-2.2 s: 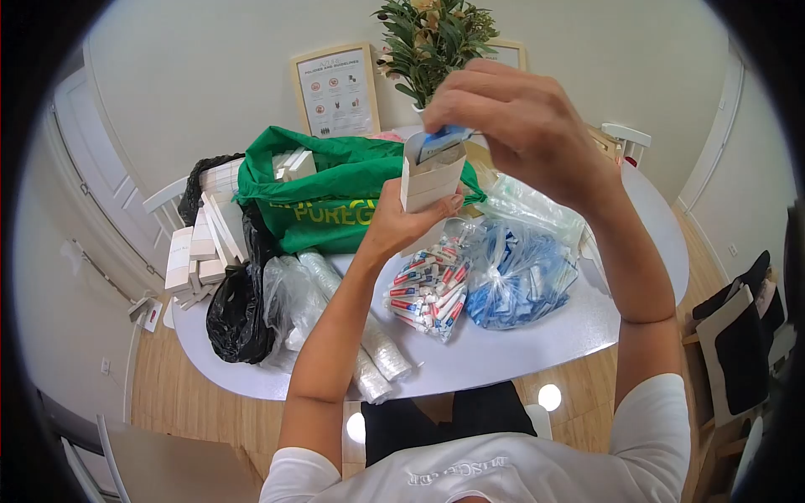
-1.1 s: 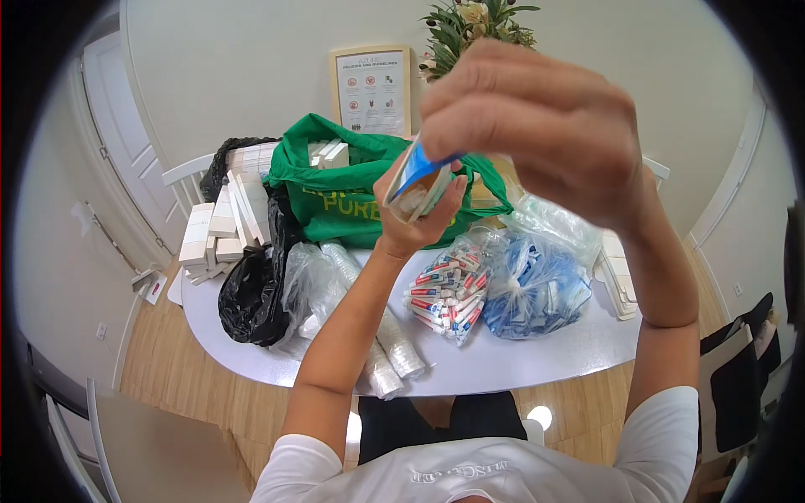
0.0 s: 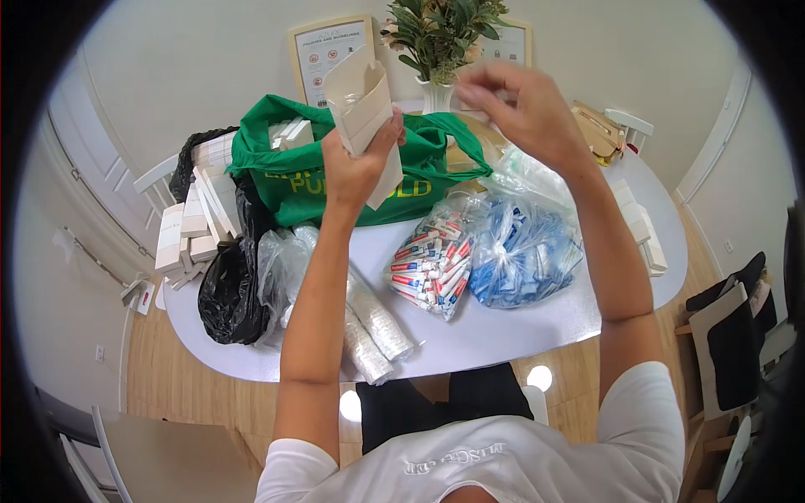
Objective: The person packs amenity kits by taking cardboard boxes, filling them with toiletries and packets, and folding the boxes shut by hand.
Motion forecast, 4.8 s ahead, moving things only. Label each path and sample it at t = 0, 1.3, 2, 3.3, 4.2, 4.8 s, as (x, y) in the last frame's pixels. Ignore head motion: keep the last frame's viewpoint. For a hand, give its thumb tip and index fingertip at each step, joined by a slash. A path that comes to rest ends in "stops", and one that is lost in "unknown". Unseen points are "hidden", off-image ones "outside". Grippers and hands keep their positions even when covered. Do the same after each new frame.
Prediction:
cream Guest Kit cardboard box: (366, 132) (443, 184) (426, 156) (431, 238) (427, 258) (396, 256)
left hand: (399, 122)/(399, 116) (462, 191)/(469, 150) (455, 140)/(460, 132) (429, 275)/(442, 196) (454, 328)/(424, 210) (406, 283)/(402, 207)
right hand: (466, 93)/(464, 92) (518, 188)/(505, 159) (445, 91)/(445, 80) (479, 244)/(474, 208) (434, 281)/(435, 239) (703, 212)/(685, 207)

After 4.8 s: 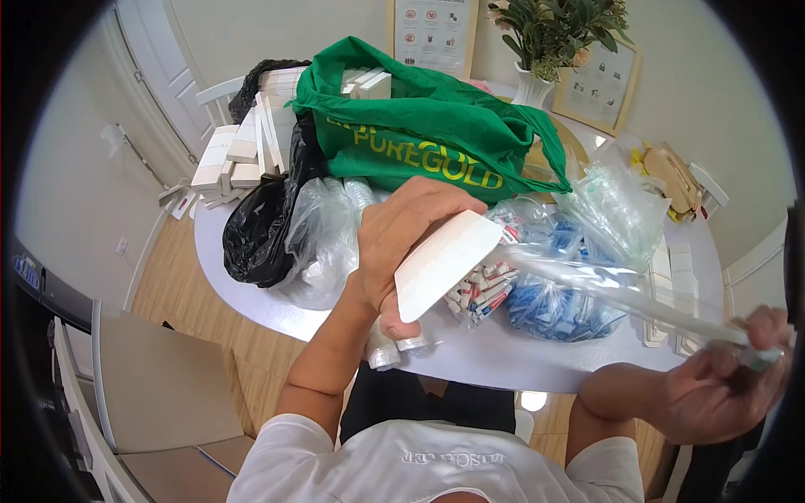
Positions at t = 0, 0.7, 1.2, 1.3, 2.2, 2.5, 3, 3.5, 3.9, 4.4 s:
cream Guest Kit cardboard box: (445, 268) (461, 268) (374, 159) (381, 145) (394, 150) (373, 186) (416, 236) (450, 253) (453, 260) (467, 271)
toothbrush in clear wrapper: (629, 296) (534, 333) hidden hidden hidden hidden hidden hidden hidden hidden
small white wrapped soap: hidden hidden hidden hidden (232, 186) (328, 109) hidden hidden hidden hidden
left hand: (446, 307)/(469, 209) (466, 304)/(467, 207) (362, 166)/(397, 144) (360, 151)/(404, 148) (371, 141)/(416, 155) (322, 139)/(399, 138) (400, 161)/(463, 186) (414, 194)/(480, 203) (425, 199)/(487, 219) (459, 205)/(499, 228)
right hand: (766, 358)/(753, 341) (611, 440)/(619, 349) (360, 141)/(370, 127) (229, 140)/(228, 133) (242, 179)/(236, 172) (355, 97)/(333, 69) (429, 205)/(427, 175) (463, 221)/(477, 191) (478, 203)/(479, 199) (500, 198)/(488, 190)

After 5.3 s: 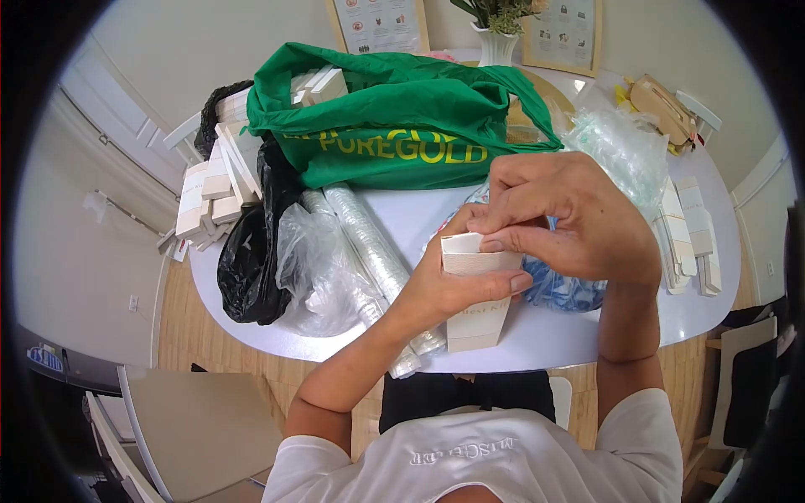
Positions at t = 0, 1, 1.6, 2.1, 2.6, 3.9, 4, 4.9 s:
cream Guest Kit cardboard box: (478, 292) (491, 298) (489, 295) (470, 302) (473, 299) (749, 237) (737, 252) (735, 262)
left hand: (524, 284)/(513, 229) (522, 287)/(516, 225) (512, 282)/(514, 242) (519, 296)/(513, 228) (516, 292)/(517, 218) (328, 185)/(380, 130) (348, 183)/(392, 132) (670, 297)/(683, 283)
right hand: (502, 243)/(483, 224) (510, 225)/(494, 211) (511, 225)/(496, 220) (491, 259)/(473, 230) (493, 250)/(472, 230) (739, 257)/(742, 255) (736, 262)/(737, 261) (684, 252)/(697, 238)

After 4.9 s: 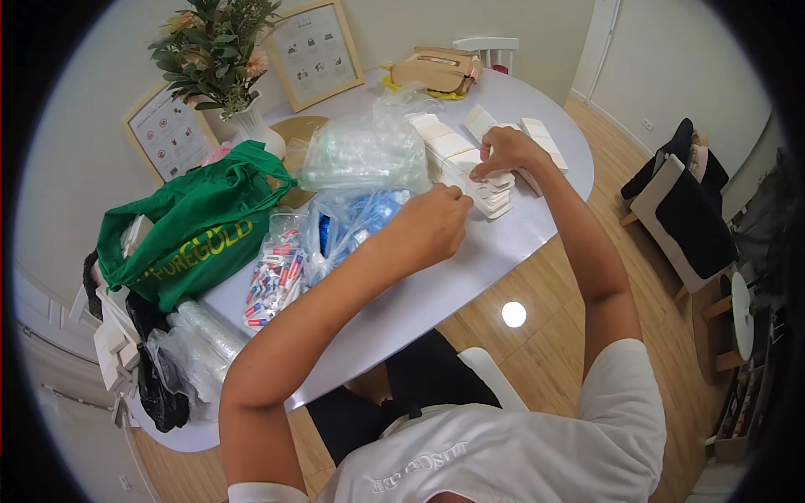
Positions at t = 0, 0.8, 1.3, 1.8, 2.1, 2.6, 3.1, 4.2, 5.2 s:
cream Guest Kit cardboard box: (460, 155) (504, 179) (532, 206) (525, 194) (526, 188) (532, 198) (423, 131) (141, 228) (141, 237)
left hand: (456, 228)/(466, 206) (483, 219)/(483, 185) (475, 219)/(480, 193) (454, 166)/(455, 167) (459, 167)/(455, 166) (451, 156)/(440, 158) (480, 127)/(482, 134) (126, 205)/(159, 190) (115, 209)/(137, 199)
right hand: (478, 176)/(490, 153) (547, 222)/(552, 196) (570, 259)/(577, 222) (554, 215)/(553, 197) (557, 203)/(553, 188) (565, 214)/(559, 201) (485, 55)/(485, 1) (182, 243)/(151, 226) (156, 272)/(155, 225)

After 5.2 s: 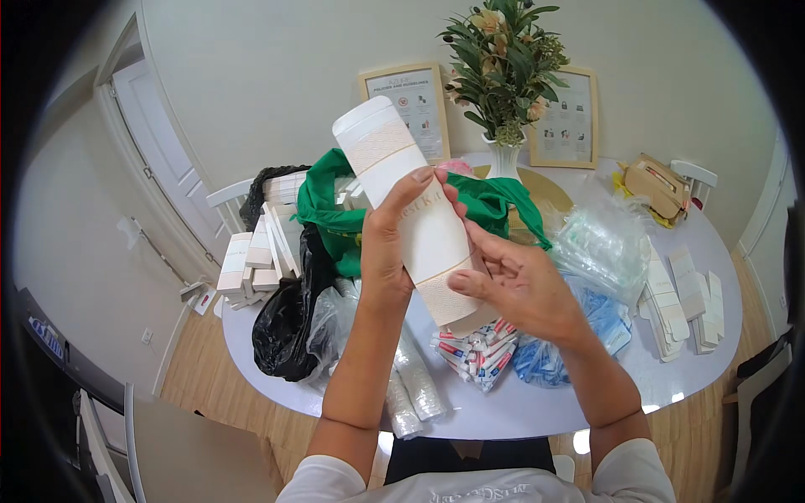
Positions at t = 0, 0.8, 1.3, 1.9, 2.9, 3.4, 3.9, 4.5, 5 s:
cream Guest Kit cardboard box: (416, 214) (412, 215) (416, 202) (412, 195) (409, 220) (420, 212) (427, 209) (434, 194) (401, 216)
left hand: (424, 171)/(438, 176) (418, 180)/(433, 170) (452, 198)/(463, 177) (459, 199)/(459, 177) (432, 205)/(432, 186) (431, 197)/(437, 181) (434, 190)/(454, 180) (434, 175)/(476, 192) (352, 176)/(390, 134)
right hand: (454, 273)/(450, 217) (490, 247)/(468, 221) (478, 242)/(484, 230) (452, 269)/(482, 231) (486, 244)/(481, 232) (491, 251)/(488, 240) (483, 248)/(493, 238) (455, 257)/(504, 225) (463, 259)/(425, 266)

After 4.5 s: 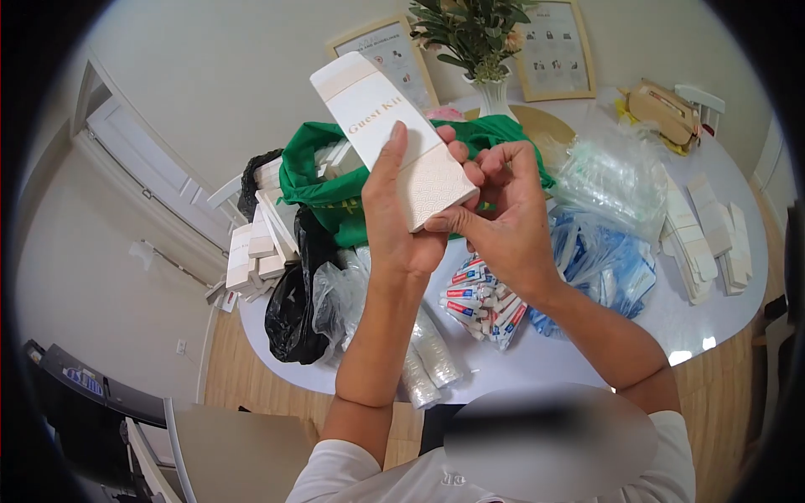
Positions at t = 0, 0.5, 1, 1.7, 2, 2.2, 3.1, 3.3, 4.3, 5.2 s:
cream Guest Kit cardboard box: (392, 145) (358, 177) (362, 193) (416, 185) (401, 179) (415, 170) (408, 184) (400, 188) (455, 192) (473, 197)
toothbrush in clear wrapper: hidden hidden hidden hidden (539, 89) (577, 54) (387, 73) (404, 81) hidden hidden
left hand: (388, 125)/(445, 133) (286, 149)/(332, 94) (349, 157)/(383, 113) (427, 141)/(455, 126) (322, 117)/(430, 113) (339, 108)/(449, 120) (390, 131)/(453, 142) (397, 137)/(445, 147) (485, 169)/(486, 172) (508, 183)/(506, 189)
right hand: (429, 211)/(482, 165) (440, 211)/(404, 226) (545, 126)/(540, 122) (542, 170)/(541, 160) (545, 113)/(554, 104) (579, 34)/(579, 38) (369, 52)/(373, 41) (407, 83)/(401, 73) (577, 263)/(579, 260) (576, 245)/(584, 235)

